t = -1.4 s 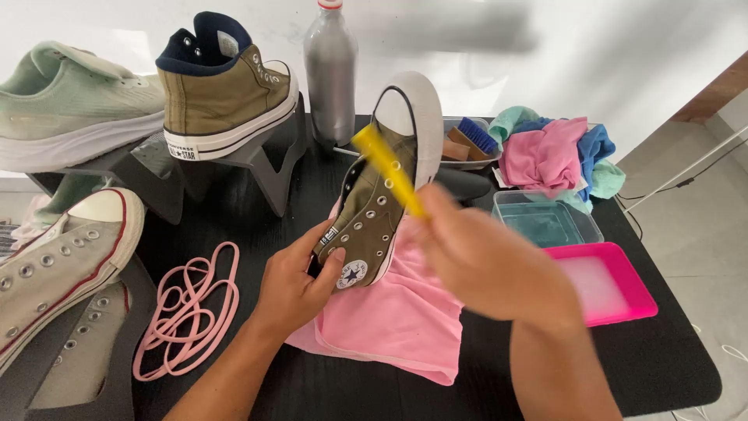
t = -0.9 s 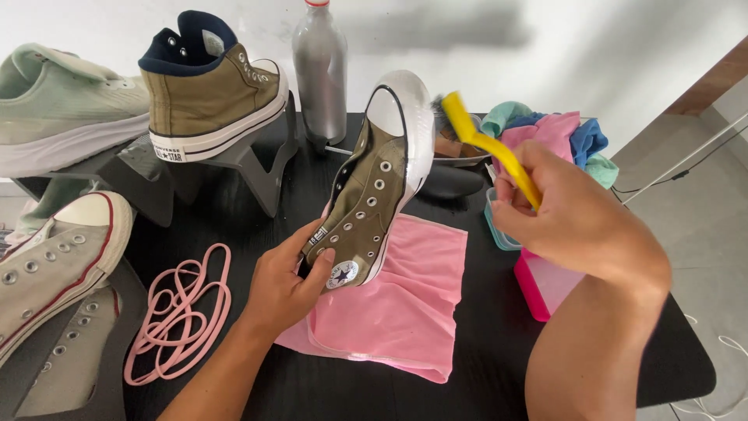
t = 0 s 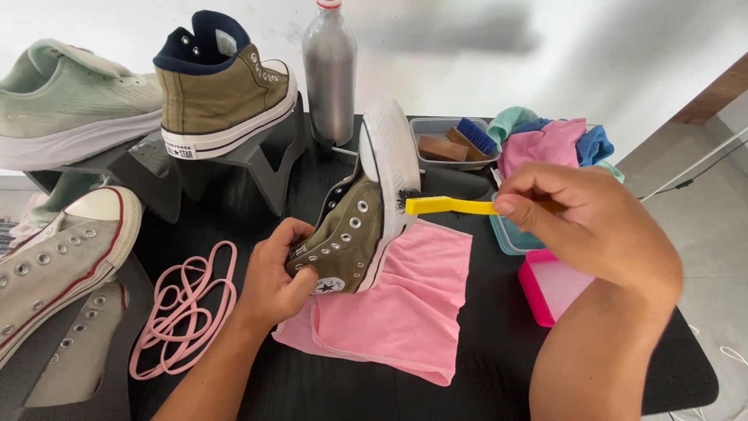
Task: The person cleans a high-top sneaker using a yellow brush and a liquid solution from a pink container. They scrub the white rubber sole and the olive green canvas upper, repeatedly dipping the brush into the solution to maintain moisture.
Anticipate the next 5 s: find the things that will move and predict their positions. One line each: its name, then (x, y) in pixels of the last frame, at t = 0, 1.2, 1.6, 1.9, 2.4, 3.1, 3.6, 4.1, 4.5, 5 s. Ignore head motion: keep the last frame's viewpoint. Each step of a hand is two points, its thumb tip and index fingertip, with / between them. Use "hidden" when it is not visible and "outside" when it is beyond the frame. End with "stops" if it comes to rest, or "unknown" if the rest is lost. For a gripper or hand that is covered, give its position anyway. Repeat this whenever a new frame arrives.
yellow brush: (477, 207) (478, 184) (479, 178) (469, 180) (468, 196) (455, 221) (459, 207) stops
left hand: (305, 272)/(313, 251) (338, 259)/(334, 232) (346, 265)/(330, 225) (343, 259)/(330, 225) (342, 258)/(329, 224) (343, 258)/(331, 225) (343, 255)/(330, 222) (345, 257)/(332, 225) (345, 257)/(334, 226) (341, 253)/(328, 221)
right hand: (500, 201)/(503, 218) (490, 190)/(485, 179) (486, 187)/(487, 185) (478, 179)/(473, 181) (473, 200)/(470, 201) (451, 227)/(458, 230) (458, 213)/(466, 212) (461, 210)/(461, 209) (467, 212)/(467, 211) (457, 209)/(462, 212)

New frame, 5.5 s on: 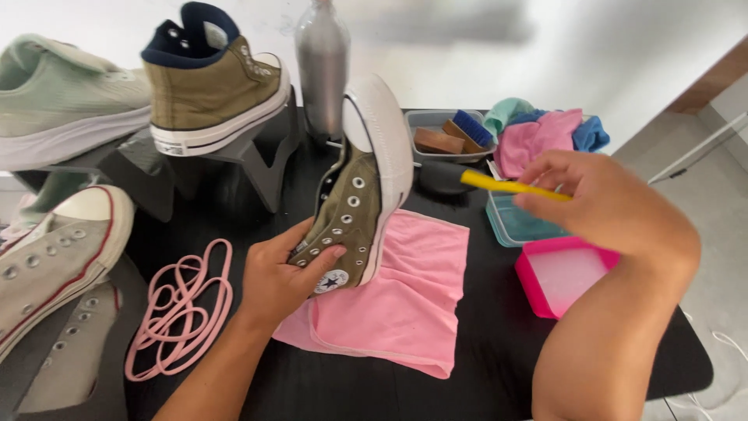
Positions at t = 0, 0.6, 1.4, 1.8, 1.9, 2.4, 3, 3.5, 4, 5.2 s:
olive green high-top sneaker: (360, 193) (354, 195) (356, 197) (358, 196) (359, 198) (364, 198) (364, 197) (354, 191) (340, 187) (362, 193)
yellow brush: (521, 189) (561, 207) (561, 209) (564, 203) (570, 199) (578, 197) (495, 204) (445, 211) (435, 193) (443, 225)
right hand: (517, 200)/(517, 190) (562, 213)/(557, 208) (552, 213)/(553, 201) (558, 207)/(559, 201) (575, 206)/(568, 213) (589, 204)/(581, 207) (507, 221)/(496, 197) (451, 223)/(443, 211) (440, 205)/(438, 200) (446, 228)/(446, 221)

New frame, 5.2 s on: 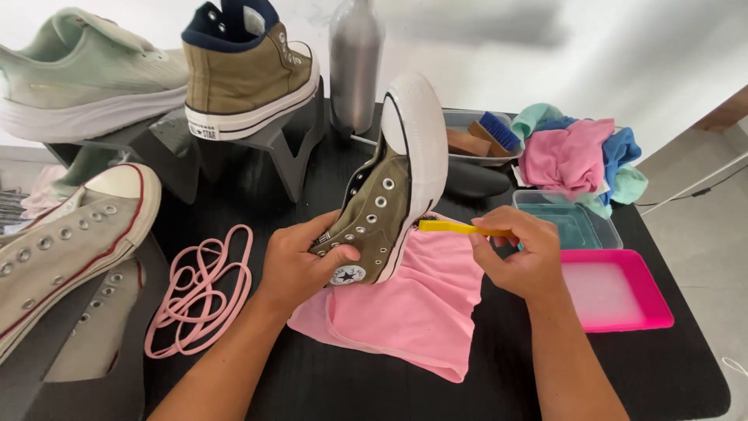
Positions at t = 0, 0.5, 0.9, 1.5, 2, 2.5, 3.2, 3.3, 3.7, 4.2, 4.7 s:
olive green high-top sneaker: (390, 191) (376, 186) (380, 181) (377, 182) (380, 185) (394, 187) (383, 180) (384, 183) (392, 190) (389, 197) (382, 195)
yellow brush: (470, 229) (441, 246) (442, 245) (444, 243) (453, 238) (474, 227) (464, 223) (464, 226) (457, 244) (445, 265) (428, 280)
left hand: (363, 253)/(344, 216) (359, 252)/(340, 211) (359, 243)/(343, 209) (354, 245)/(338, 210) (356, 244)/(337, 211) (367, 245)/(347, 214) (355, 233)/(347, 208) (354, 237)/(346, 209) (355, 246)/(355, 210) (350, 267)/(351, 232) (346, 263)/(340, 239)
right hand: (472, 233)/(474, 225) (446, 248)/(454, 249) (449, 249)/(454, 249) (451, 245)/(458, 243) (454, 245)/(468, 243) (475, 232)/(487, 227) (464, 225)/(469, 219) (463, 228)/(469, 220) (461, 248)/(474, 247) (452, 270)/(455, 269) (431, 286)/(435, 282)

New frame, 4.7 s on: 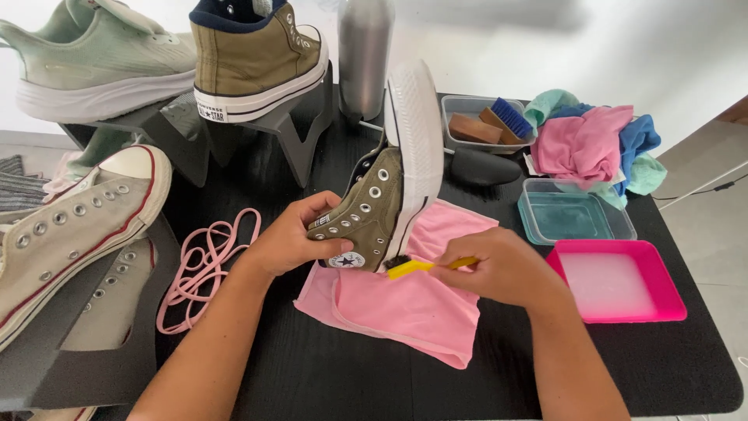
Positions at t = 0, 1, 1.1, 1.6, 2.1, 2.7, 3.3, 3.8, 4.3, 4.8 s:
yellow brush: (434, 267) (414, 283) (420, 271) (424, 274) (438, 256) (456, 231) (449, 248) (452, 242) (438, 260) (484, 223)
left hand: (352, 248)/(347, 224) (356, 242)/(351, 222) (355, 242)/(350, 223) (355, 243)/(350, 223) (352, 244)/(350, 224) (349, 239)/(349, 220) (349, 244)/(353, 222) (354, 248)/(359, 224) (353, 247)/(361, 222) (365, 242)/(377, 222)
right hand: (437, 272)/(441, 269) (420, 288)/(428, 286) (424, 277)/(431, 272) (428, 279)/(436, 280) (445, 259)/(448, 261) (461, 239)/(467, 238) (450, 250)/(456, 246) (455, 247)/(459, 240) (442, 266)/(441, 271) (487, 226)/(479, 227)

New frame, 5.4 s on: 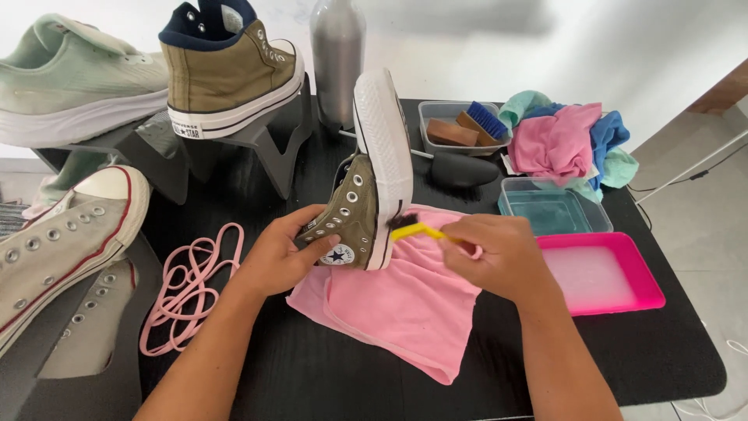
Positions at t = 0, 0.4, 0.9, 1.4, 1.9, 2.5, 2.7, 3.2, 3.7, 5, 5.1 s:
olive green high-top sneaker: (369, 184) (372, 187) (383, 180) (386, 185) (388, 184) (397, 185) (393, 178) (388, 175) (382, 176) stops
yellow brush: (439, 235) (446, 239) (457, 224) (442, 241) (449, 234) (467, 231) (462, 220) (445, 225) (435, 243) (435, 246) (429, 257)
left hand: (334, 238)/(345, 215) (334, 240)/(346, 219) (344, 238)/(353, 225) (343, 239)/(352, 224) (345, 239)/(350, 224) (352, 247)/(355, 233) (353, 244)/(352, 232) (348, 242)/(349, 219) stops
right hand: (446, 241)/(446, 246) (447, 242)/(449, 249) (459, 228)/(450, 225) (444, 243)/(435, 246) (452, 230)/(441, 245) (467, 229)/(457, 240) (467, 221)/(454, 231) (448, 225)/(440, 237) (442, 244)/(431, 254) (446, 255)/(440, 255) (437, 264)/(433, 264)

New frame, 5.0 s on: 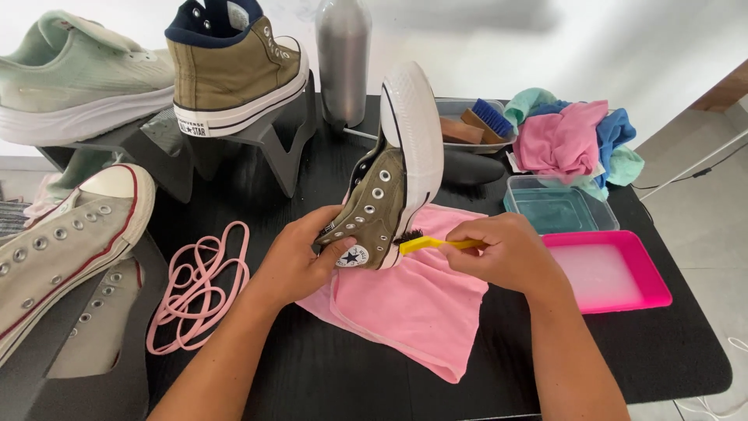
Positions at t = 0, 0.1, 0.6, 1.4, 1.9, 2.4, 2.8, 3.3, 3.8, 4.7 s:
olive green high-top sneaker: (390, 179) (389, 178) (395, 181) (395, 180) (399, 186) (381, 179) (407, 190) (399, 189) (399, 185) (392, 173)
yellow brush: (443, 243) (437, 254) (441, 248) (439, 248) (443, 247) (458, 231) (482, 237) (451, 246) (533, 215) (616, 258)
left hand: (349, 237)/(354, 214) (350, 237)/(355, 214) (352, 238)/(356, 215) (352, 243)/(356, 217) (353, 247)/(359, 222) (359, 237)/(351, 209) (372, 251)/(362, 215) (367, 250)/(350, 214) (365, 252)/(343, 205) (357, 248)/(325, 225)
right hand: (454, 252)/(447, 252) (445, 262)/(441, 261) (448, 252)/(444, 255) (450, 254)/(443, 259) (453, 253)/(455, 258) (461, 236)/(464, 243) (482, 234)/(480, 245) (460, 246)/(461, 255) (528, 221)/(527, 215) (625, 263)/(613, 263)

